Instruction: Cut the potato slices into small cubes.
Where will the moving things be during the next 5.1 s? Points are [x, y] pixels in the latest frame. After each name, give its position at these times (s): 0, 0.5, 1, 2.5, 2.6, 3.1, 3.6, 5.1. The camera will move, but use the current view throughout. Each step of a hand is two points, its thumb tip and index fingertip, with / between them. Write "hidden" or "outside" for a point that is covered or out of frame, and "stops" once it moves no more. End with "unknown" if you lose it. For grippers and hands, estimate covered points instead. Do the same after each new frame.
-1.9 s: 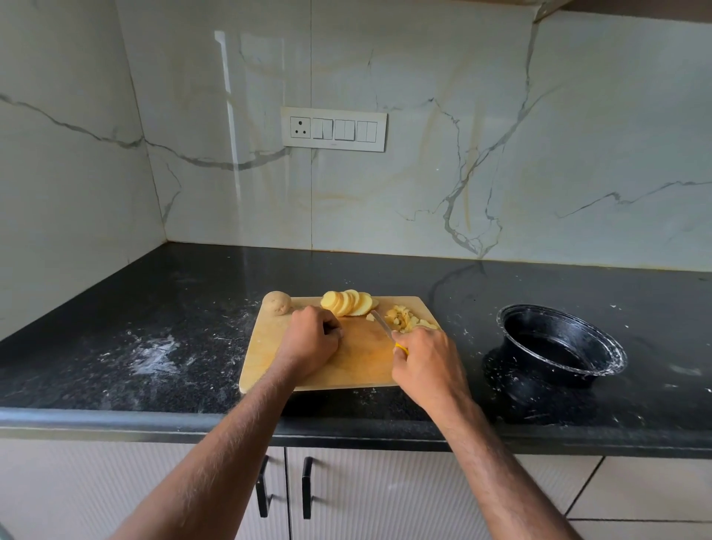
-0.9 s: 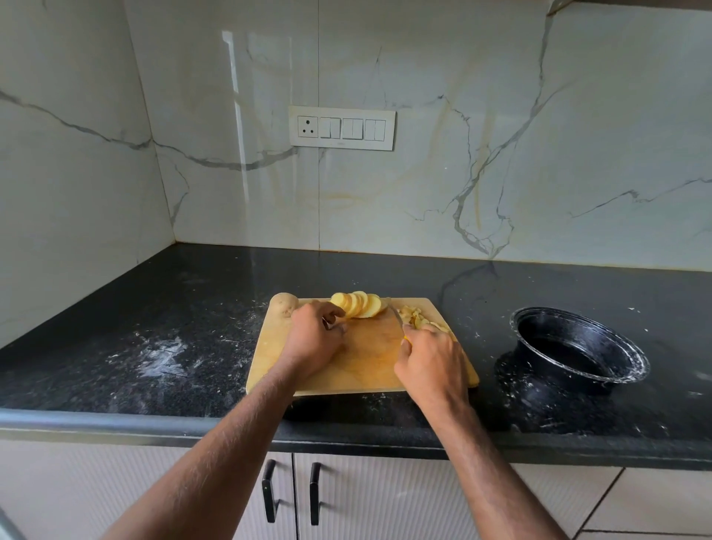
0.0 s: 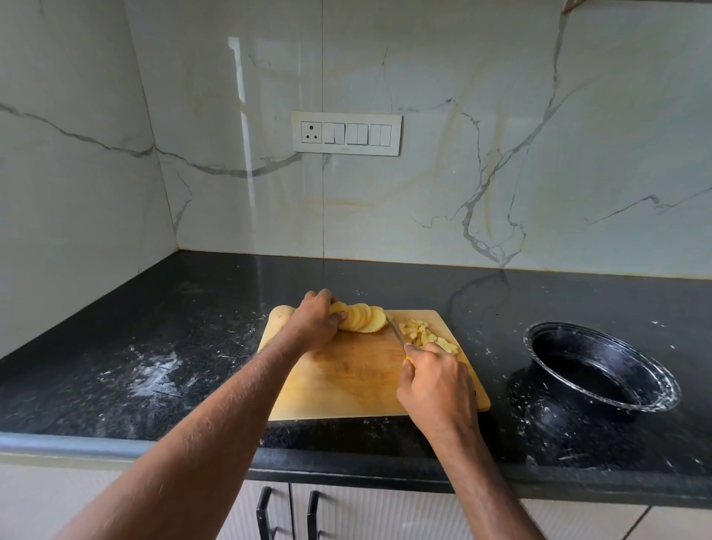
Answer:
yellow-handled knife: [402, 340] [402, 342] [402, 345] [390, 373] [390, 374] [382, 363] [386, 373] [397, 328]
round potato slice: [338, 311] [371, 347] [374, 355] [372, 359] stops
left hand: [342, 310]/[334, 299] [367, 342]/[368, 319] [383, 363]/[370, 337] [381, 369]/[370, 343] stops
right hand: [405, 362]/[407, 344] [406, 362]/[407, 345] [406, 360]/[408, 342] [391, 383]/[392, 360] [392, 383]/[392, 361] [383, 374]/[382, 366] [389, 386]/[389, 390] [393, 351]/[398, 341]

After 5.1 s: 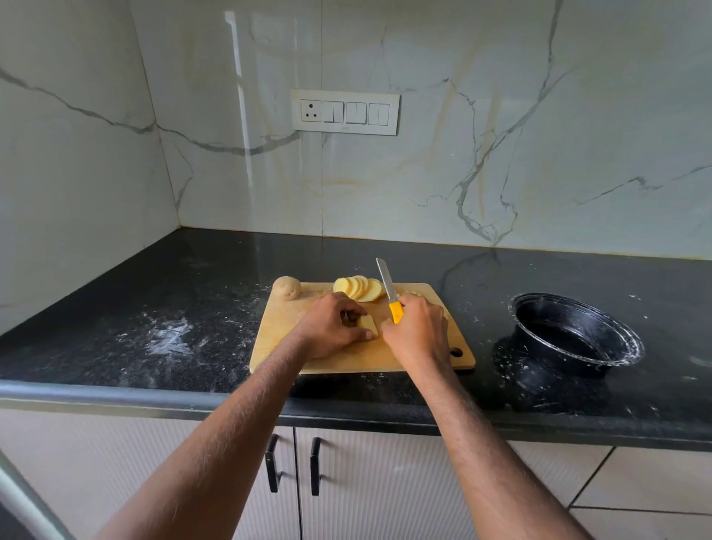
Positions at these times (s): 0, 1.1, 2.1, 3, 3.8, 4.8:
yellow-handled knife: [392, 296] [387, 330] [376, 327] [403, 342] [379, 337] [372, 335]
right hand: [388, 317]/[393, 308] [400, 334]/[389, 331] [380, 344]/[382, 332] [413, 355]/[408, 341] [379, 347]/[384, 323] [377, 359]/[377, 347]

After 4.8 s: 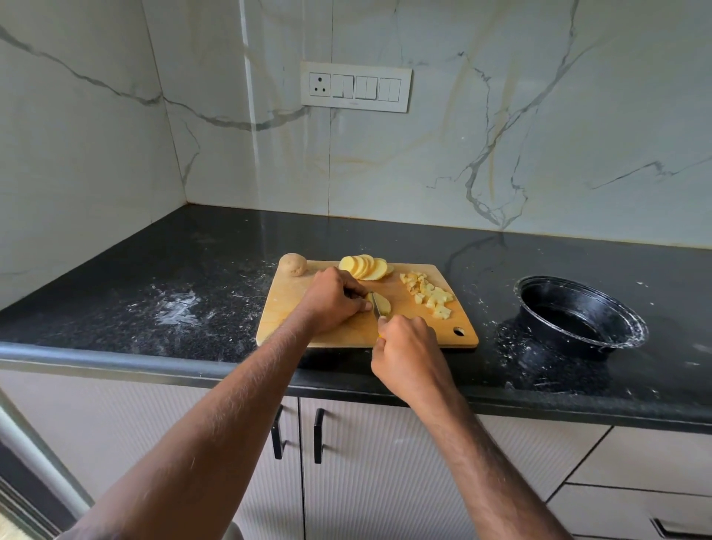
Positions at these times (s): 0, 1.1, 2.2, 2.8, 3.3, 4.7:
yellow-handled knife: [377, 312] [412, 296] [406, 313] [391, 302] [387, 300] [413, 306]
left hand: [368, 304]/[366, 291] [391, 299]/[376, 300] [389, 302]/[381, 294] [385, 304]/[373, 289] stops
right hand: [381, 335]/[382, 324] [414, 310]/[414, 291] [405, 316]/[406, 295] [394, 320]/[393, 302] [391, 320]/[393, 321] [417, 317]/[415, 323]

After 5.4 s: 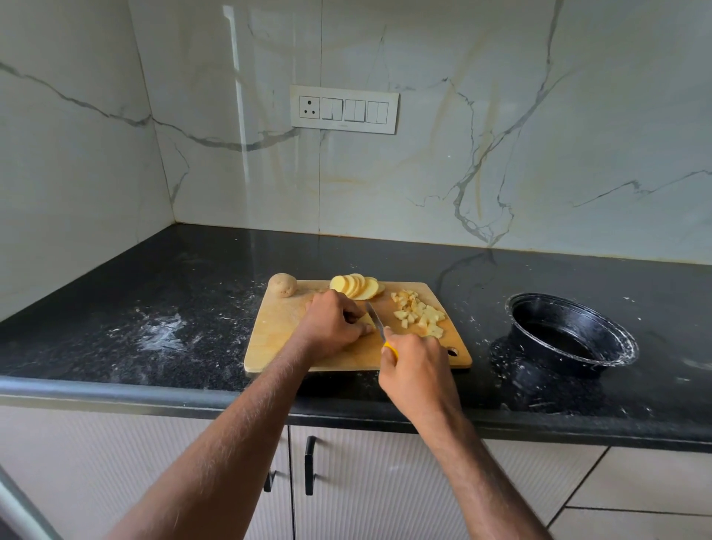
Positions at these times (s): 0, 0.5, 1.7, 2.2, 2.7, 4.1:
left hand: [370, 326]/[364, 322] [368, 322]/[363, 312] [364, 323]/[361, 313] [362, 321]/[361, 314] [361, 323]/[360, 314] [346, 323]/[353, 318]
right hand: [381, 341]/[383, 317] [378, 339]/[377, 341] [381, 345]/[380, 323] [378, 343]/[377, 331] [378, 350]/[376, 352] [379, 343]/[380, 322]

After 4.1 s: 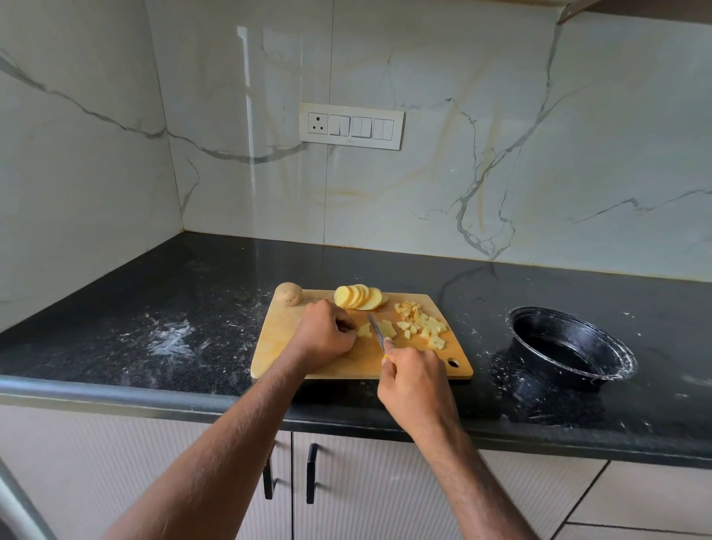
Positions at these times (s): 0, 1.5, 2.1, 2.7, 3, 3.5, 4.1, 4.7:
yellow-handled knife: [379, 337] [380, 346] [370, 338] [405, 327] [377, 329] [407, 319] [400, 311] [401, 311]
pile of diced potato: [421, 323] [421, 323] [421, 323] [415, 314] [418, 315] [415, 308] [420, 316] [420, 316]
left hand: [350, 333]/[357, 327] [362, 327]/[360, 324] [346, 307]/[350, 315] [349, 312]/[352, 315] [347, 311]/[352, 315] [349, 312]/[353, 312] [346, 300]/[336, 274] [350, 300]/[336, 269]
right hand: [383, 353]/[383, 332] [390, 366]/[385, 351] [374, 352]/[372, 328] [415, 336]/[411, 326] [383, 335]/[380, 314] [414, 328]/[414, 320] [400, 320]/[401, 306] [401, 322]/[404, 306]

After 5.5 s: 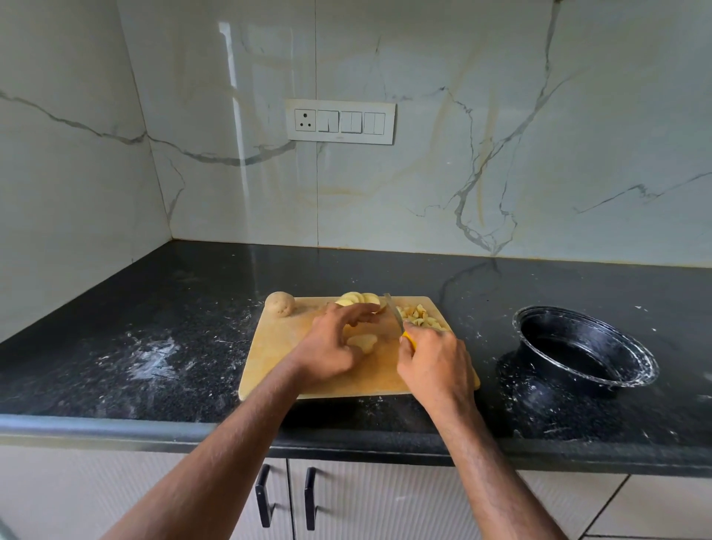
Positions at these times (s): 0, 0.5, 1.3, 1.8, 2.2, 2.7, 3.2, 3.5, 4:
yellow-handled knife: [400, 323] [394, 335] [389, 348] [385, 346] [378, 340] [392, 360] [380, 350] [373, 342] [383, 359]
left hand: [361, 352]/[377, 309] [377, 342]/[365, 336] [369, 342]/[363, 326] [372, 344]/[363, 328] [372, 342]/[366, 326] [372, 343]/[364, 327] [364, 343]/[358, 330] stops
right hand: [401, 333]/[403, 314] [396, 351]/[399, 327] [391, 359]/[392, 332] [388, 358]/[385, 331] [389, 362]/[385, 355] [401, 373]/[396, 350] [385, 365]/[380, 351] [384, 360]/[380, 355] [391, 376]/[388, 351]

